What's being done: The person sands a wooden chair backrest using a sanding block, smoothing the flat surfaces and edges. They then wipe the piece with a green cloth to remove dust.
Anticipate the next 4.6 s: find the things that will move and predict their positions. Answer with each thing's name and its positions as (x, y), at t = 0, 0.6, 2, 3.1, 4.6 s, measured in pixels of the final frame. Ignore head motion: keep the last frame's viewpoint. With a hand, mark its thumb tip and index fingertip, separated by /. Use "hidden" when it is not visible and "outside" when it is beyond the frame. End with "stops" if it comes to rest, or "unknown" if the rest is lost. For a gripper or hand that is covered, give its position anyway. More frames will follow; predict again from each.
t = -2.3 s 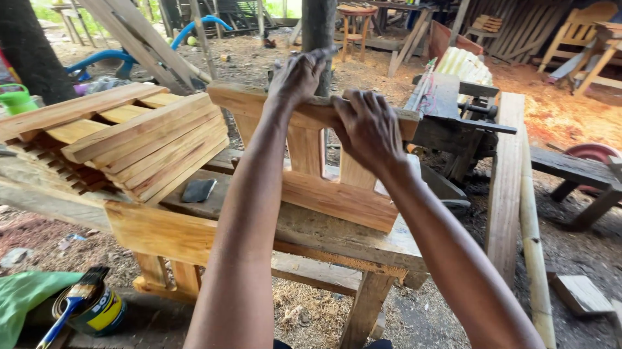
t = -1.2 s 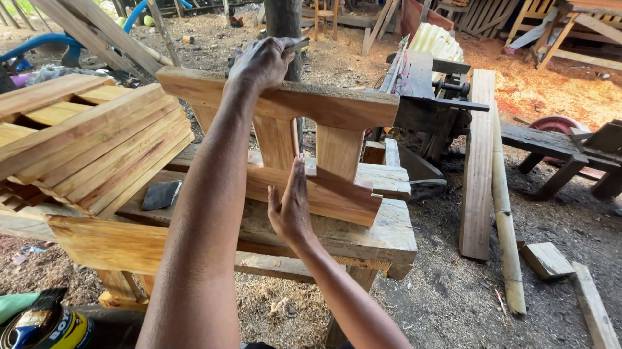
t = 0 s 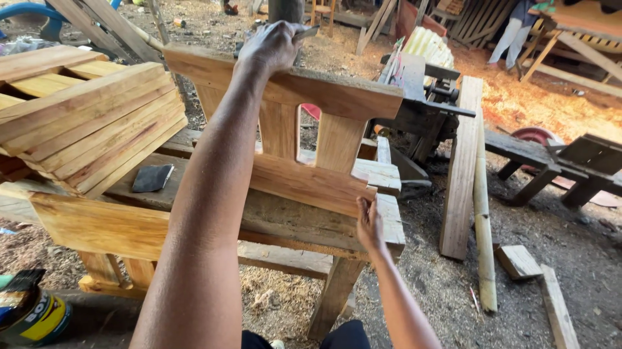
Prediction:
dark sandpaper pad: (304, 33) (302, 37) (302, 38) (302, 30) (282, 222)
left hand: (302, 39)/(307, 29) (301, 44)/(308, 36) (299, 43)/(306, 36) (295, 36)/(296, 30) (295, 244)/(300, 214)
right hand: (361, 200)/(368, 194) (308, 229)/(309, 195) (341, 152)/(335, 142) (348, 179)/(355, 178) (340, 139)/(353, 139)

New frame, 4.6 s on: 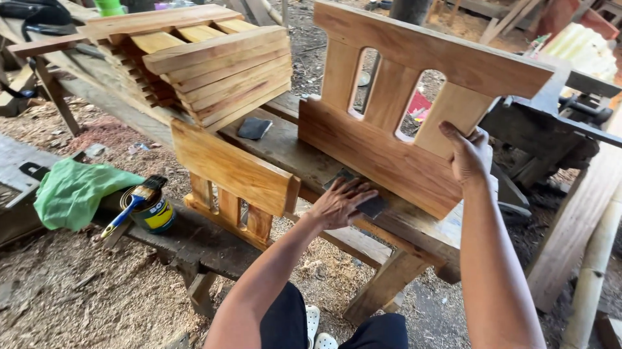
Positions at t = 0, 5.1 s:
dark sandpaper pad: (358, 194) (259, 263)
right hand: (444, 125)/(457, 129) (447, 139)/(467, 119)

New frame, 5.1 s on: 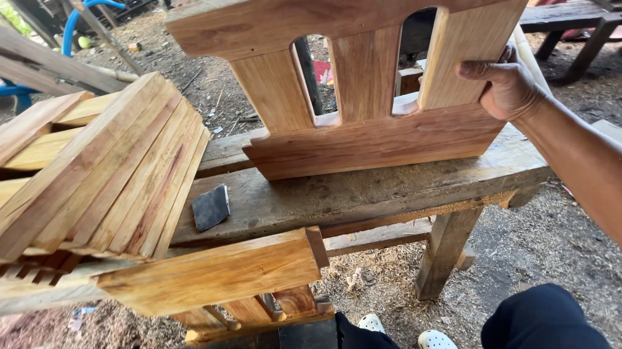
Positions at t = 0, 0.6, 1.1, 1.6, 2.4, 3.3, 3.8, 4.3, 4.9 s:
wooden chair backrest: (364, 82) (371, 88) (366, 90) (371, 81) (377, 85) (342, 89) (339, 92) (348, 85) (354, 87)
green cloth: hidden hidden (124, 254) (255, 233) (353, 3) (221, 67) (438, 62) (432, 97) (398, 138)
right hand: (461, 74)/(453, 39) (467, 83)/(460, 66) (452, 87)/(444, 78) (456, 77)/(446, 78) (450, 78)/(440, 72) (438, 68)/(427, 68) (456, 57)/(431, 54) (463, 58)/(437, 55) (479, 51)/(465, 54)

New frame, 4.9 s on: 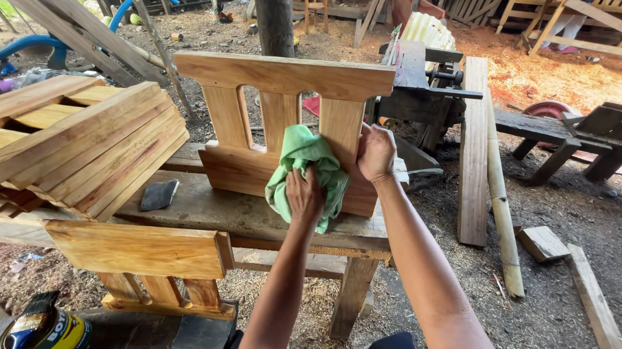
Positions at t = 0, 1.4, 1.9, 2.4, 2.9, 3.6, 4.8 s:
green cloth: (307, 174) (272, 171) (228, 207) (222, 100) (219, 168) (289, 213) (367, 176)
left hand: (322, 178)/(310, 165) (264, 140)/(254, 121) (231, 187)/(226, 169) (227, 83)/(190, 72) (189, 138)/(204, 139) (284, 181)/(268, 165) (323, 44)/(300, 67)
right hand: (376, 129)/(367, 129) (350, 125)/(351, 138) (348, 126)/(346, 135) (347, 125)/(354, 143) (345, 129)/(344, 140) (348, 128)/(346, 134) (374, 146)/(381, 130)

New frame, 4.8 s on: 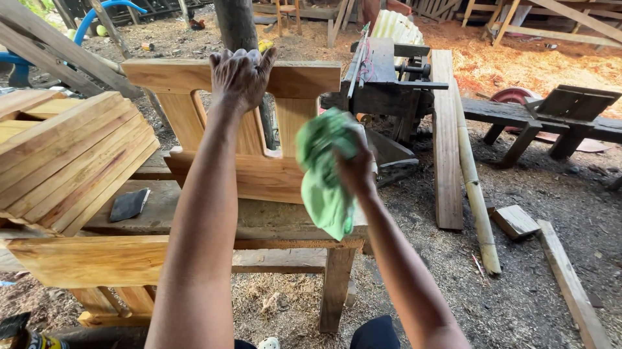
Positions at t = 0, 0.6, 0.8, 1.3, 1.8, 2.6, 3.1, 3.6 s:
wooden chair backrest: (245, 134) (245, 137) (247, 136) (242, 131) (242, 137) (240, 138) (238, 141) (232, 140)
green cloth: (328, 173) (344, 197) (381, 229) (335, 215) (345, 192) (186, 166) (308, 198) (426, 219)
left hand: (273, 50)/(256, 73) (272, 56)/(255, 69) (273, 54)/(256, 69) (280, 66)/(253, 61) (284, 70)/(254, 64) (285, 77)/(257, 71) (286, 77)/(256, 64) (254, 56)/(251, 86)
right hand: (332, 144)/(337, 128) (332, 180)/(328, 155) (363, 200)/(356, 189) (324, 222)/(306, 193) (331, 203)/(314, 179) (227, 198)/(216, 190) (296, 198)/(275, 203) (417, 210)/(402, 193)

